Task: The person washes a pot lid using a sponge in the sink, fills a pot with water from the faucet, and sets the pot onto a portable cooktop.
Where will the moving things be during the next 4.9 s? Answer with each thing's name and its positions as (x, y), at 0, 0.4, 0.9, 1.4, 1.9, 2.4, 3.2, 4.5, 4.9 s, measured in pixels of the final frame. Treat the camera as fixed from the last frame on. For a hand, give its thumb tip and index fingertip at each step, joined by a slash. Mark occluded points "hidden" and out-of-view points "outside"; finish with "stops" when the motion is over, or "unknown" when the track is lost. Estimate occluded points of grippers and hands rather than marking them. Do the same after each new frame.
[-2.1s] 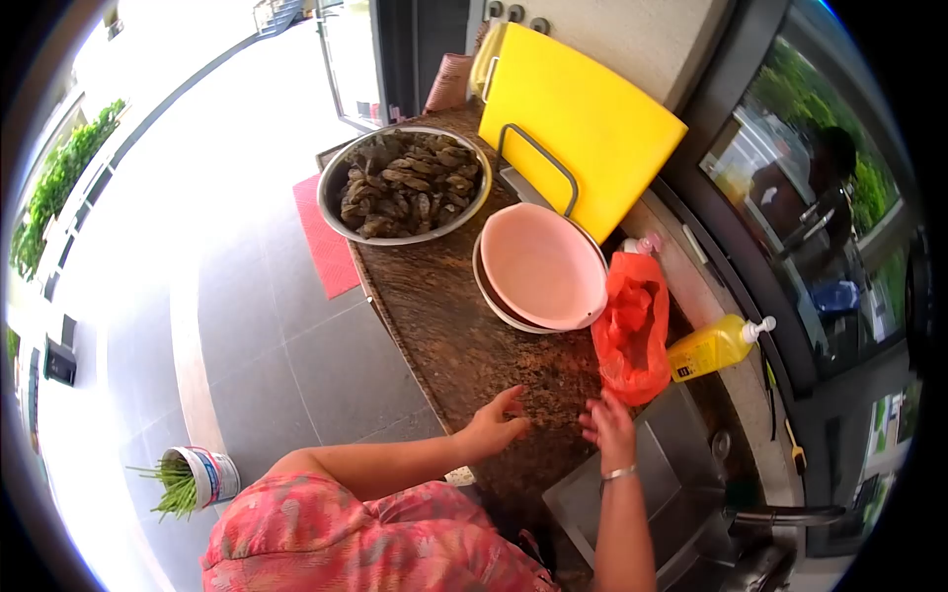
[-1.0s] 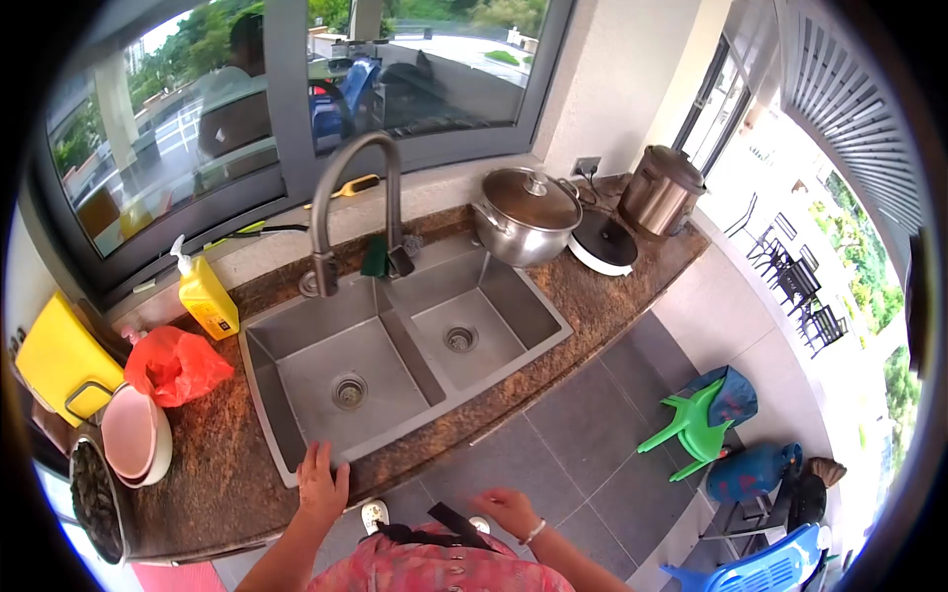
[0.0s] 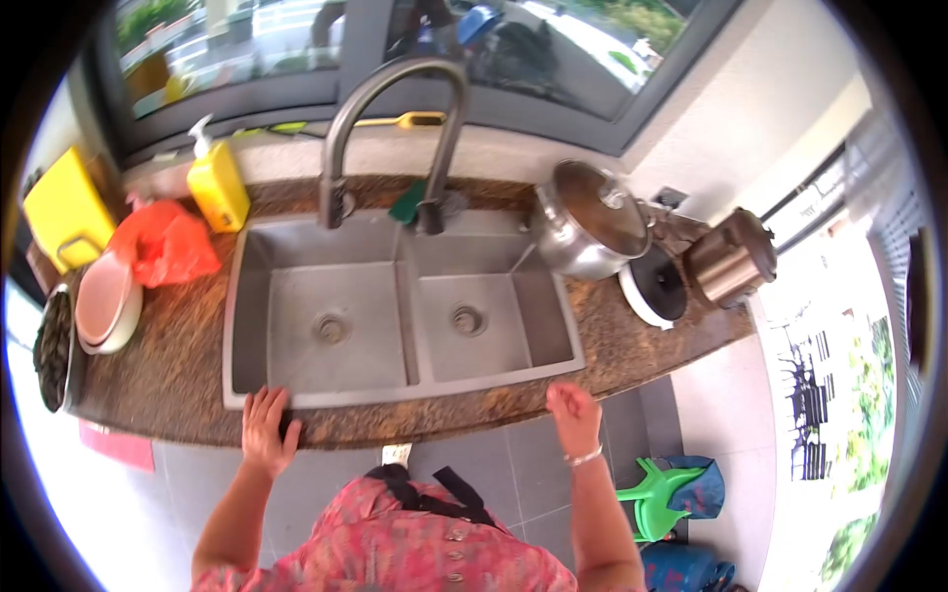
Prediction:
glass pot lid: (600, 207) (600, 207) (598, 202) (624, 189) (571, 340) (449, 302) (320, 315) (322, 322) (341, 305)
green sponge: (407, 203) (407, 203) (407, 203) (407, 203) (407, 203) (407, 203) (407, 203) (415, 190) (375, 292)
left hand: (295, 422)/(283, 392) (285, 400)/(277, 378) (299, 390)/(286, 374) (301, 390)/(288, 374) (299, 389)/(288, 375) (340, 354)/(324, 338) (273, 344)/(275, 345) (414, 217)/(413, 192) (359, 319)/(355, 288)
right hand: (551, 395)/(552, 390) (597, 237)/(617, 229) (605, 188)/(621, 187) (637, 186)/(654, 174) (592, 328)/(602, 304) (436, 327)/(448, 286) (413, 219)/(421, 194) (387, 339)/(376, 312) (392, 323)/(378, 299)

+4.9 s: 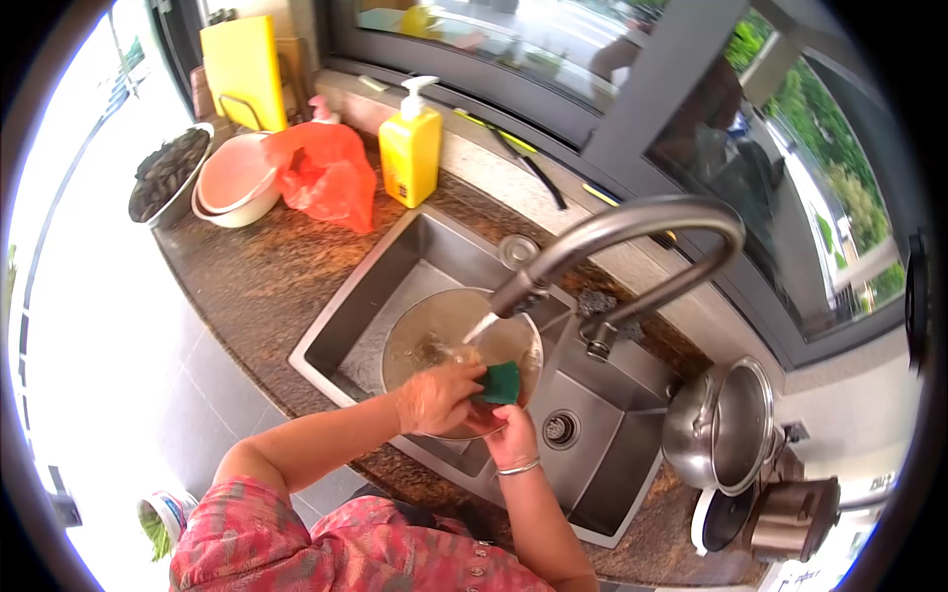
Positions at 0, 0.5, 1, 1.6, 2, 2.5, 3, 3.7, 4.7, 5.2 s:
glass pot lid: (461, 355) (447, 344) (461, 352) (465, 361) (417, 328) (437, 346) (460, 342) (450, 341) (476, 360) (454, 388)
green sponge: (499, 383) (499, 372) (503, 384) (472, 413) (401, 314) (376, 325) (468, 367) (516, 350) (469, 380) (308, 305)
left hand: (466, 399)/(484, 370) (474, 404)/(483, 368) (477, 408)/(493, 391) (450, 438)/(468, 416) (402, 324)/(402, 315) (358, 305)/(371, 312) (455, 406)/(462, 377) (490, 394)/(506, 360) (444, 408)/(455, 383) (303, 330)/(298, 306)
right hand: (494, 415)/(498, 378) (497, 402)/(505, 358) (527, 376)/(513, 357) (537, 372)/(513, 361) (516, 329)/(521, 325) (498, 369)/(496, 329) (513, 367)/(514, 339) (489, 391)/(495, 353) (541, 380)/(532, 352) (544, 396)/(520, 375)

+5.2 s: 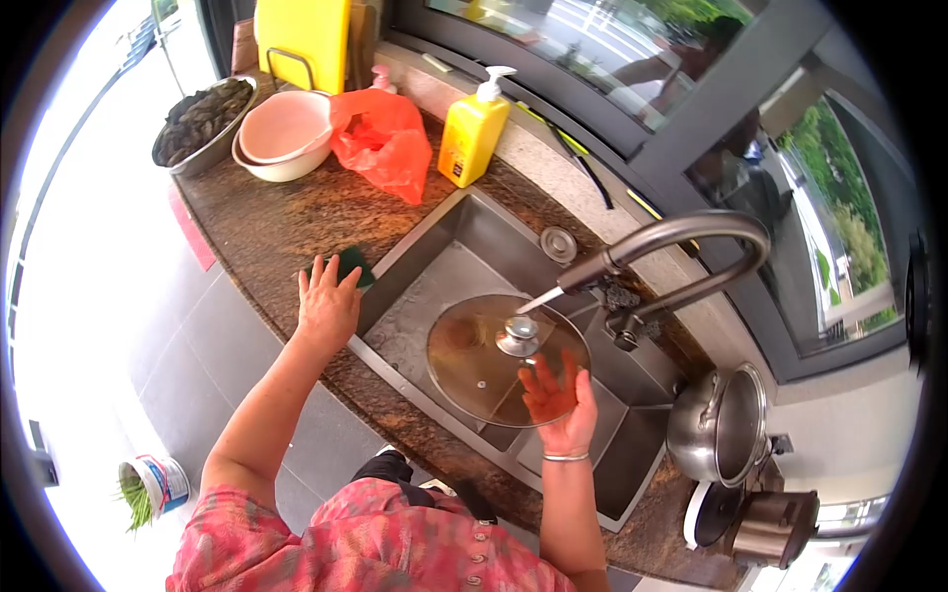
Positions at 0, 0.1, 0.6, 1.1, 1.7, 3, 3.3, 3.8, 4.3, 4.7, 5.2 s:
glass pot lid: (508, 358) (499, 362) (465, 371) (347, 282) (337, 281) stops
stainless steel pot: (718, 425) (718, 425) (718, 425) (718, 425) (718, 425) (673, 447) (661, 448) (652, 455) (575, 461) (535, 427) (530, 437)
gooseneck faucet spout: (681, 229) (681, 229) (681, 229) (689, 226) (726, 289) stops
left hand: (354, 290)/(352, 265) (400, 312)/(396, 280) (480, 352)/(466, 327) (351, 265)/(336, 248) (342, 274)/(327, 244) (647, 473)/(636, 468) (623, 474)/(615, 471) (608, 458)/(600, 475) (503, 429)/(500, 458) (443, 389)/(440, 413) (456, 402)/(427, 398)
right hand: (587, 373)/(567, 351) (580, 373)/(559, 351) (565, 359)/(565, 339) (615, 258)/(612, 242) (698, 424)/(679, 400) (677, 514)/(660, 507) (730, 497)/(717, 487) (744, 455)/(738, 453) (709, 451)/(699, 460) (674, 452)/(657, 473) (662, 473)/(641, 492)

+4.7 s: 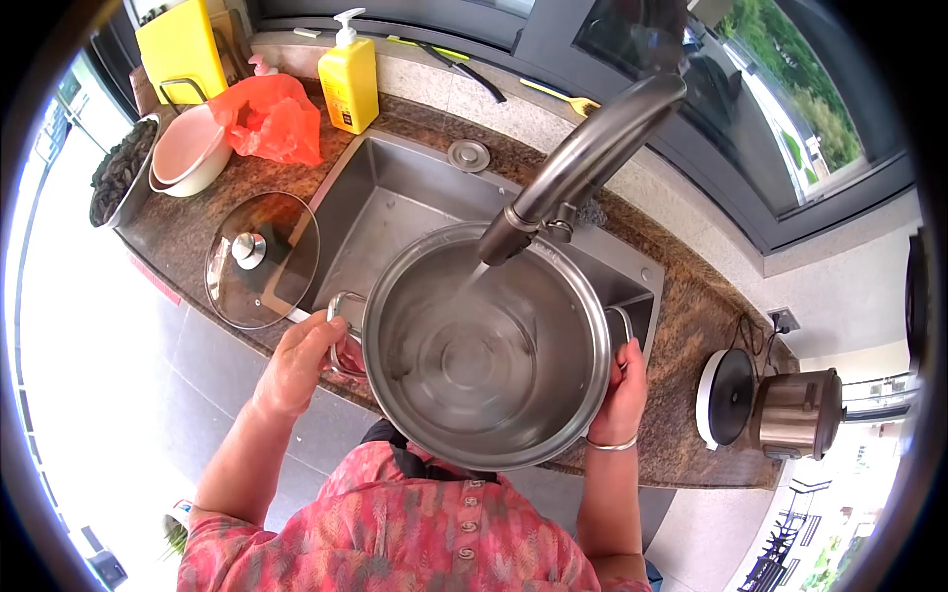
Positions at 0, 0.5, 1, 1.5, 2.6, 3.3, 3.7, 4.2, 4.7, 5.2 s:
stainless steel pot: (486, 346) (488, 359) (485, 356) (506, 348) (467, 346) (470, 327) (467, 328) (424, 314) (419, 318) (447, 326)
gooseneck faucet spout: (600, 139) (600, 139) (639, 155) (682, 163) stops
left hand: (334, 320)/(343, 347) (354, 330)/(337, 337) (558, 272)/(534, 260) (399, 266)/(410, 234) (314, 311)/(334, 309) (347, 346)/(348, 338) (344, 344)/(346, 332) (332, 336)/(324, 318) (316, 334)/(330, 319) (345, 346)/(335, 327)
right hand: (639, 341)/(624, 369) (634, 369)/(615, 395) (636, 372)/(614, 389) (631, 374)/(597, 367) (628, 378)/(606, 389) (644, 402)/(624, 381) (652, 449)/(662, 445) (716, 400)/(731, 393) (712, 392)/(720, 391) (598, 449)/(604, 440)

